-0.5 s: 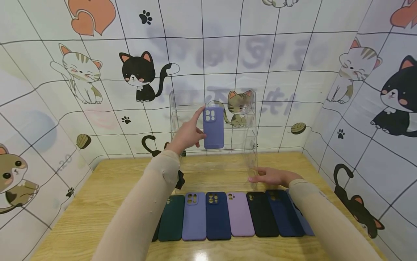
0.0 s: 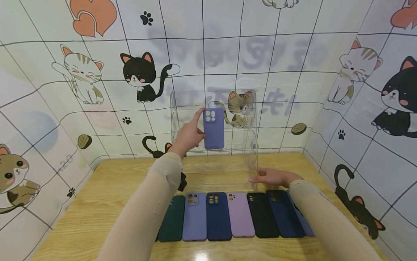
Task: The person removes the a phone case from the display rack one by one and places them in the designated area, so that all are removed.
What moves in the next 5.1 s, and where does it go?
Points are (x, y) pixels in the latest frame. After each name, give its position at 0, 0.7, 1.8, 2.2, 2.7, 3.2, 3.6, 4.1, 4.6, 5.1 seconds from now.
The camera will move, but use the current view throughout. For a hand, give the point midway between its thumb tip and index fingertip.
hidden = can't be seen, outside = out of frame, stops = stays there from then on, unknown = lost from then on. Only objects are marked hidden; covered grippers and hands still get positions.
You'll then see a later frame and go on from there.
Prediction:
lavender-blue phone case: (214, 128) (214, 128) (198, 121) (195, 125) (197, 129) (201, 139) (199, 144) (198, 154) (186, 162) (164, 171)
left hand: (208, 122) (208, 122) (191, 114) (188, 118) (189, 122) (193, 131) (191, 137) (189, 147) (176, 156) (153, 165)

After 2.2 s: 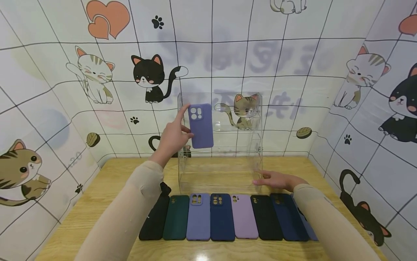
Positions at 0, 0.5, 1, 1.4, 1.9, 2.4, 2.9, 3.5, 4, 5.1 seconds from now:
lavender-blue phone case: (201, 126) (203, 130) (207, 140) (206, 145) (204, 154) (192, 163) (171, 170) (141, 190) (128, 208) (133, 217)
left hand: (195, 119) (196, 123) (200, 132) (198, 138) (195, 148) (183, 156) (160, 164) (130, 182) (119, 201) (126, 218)

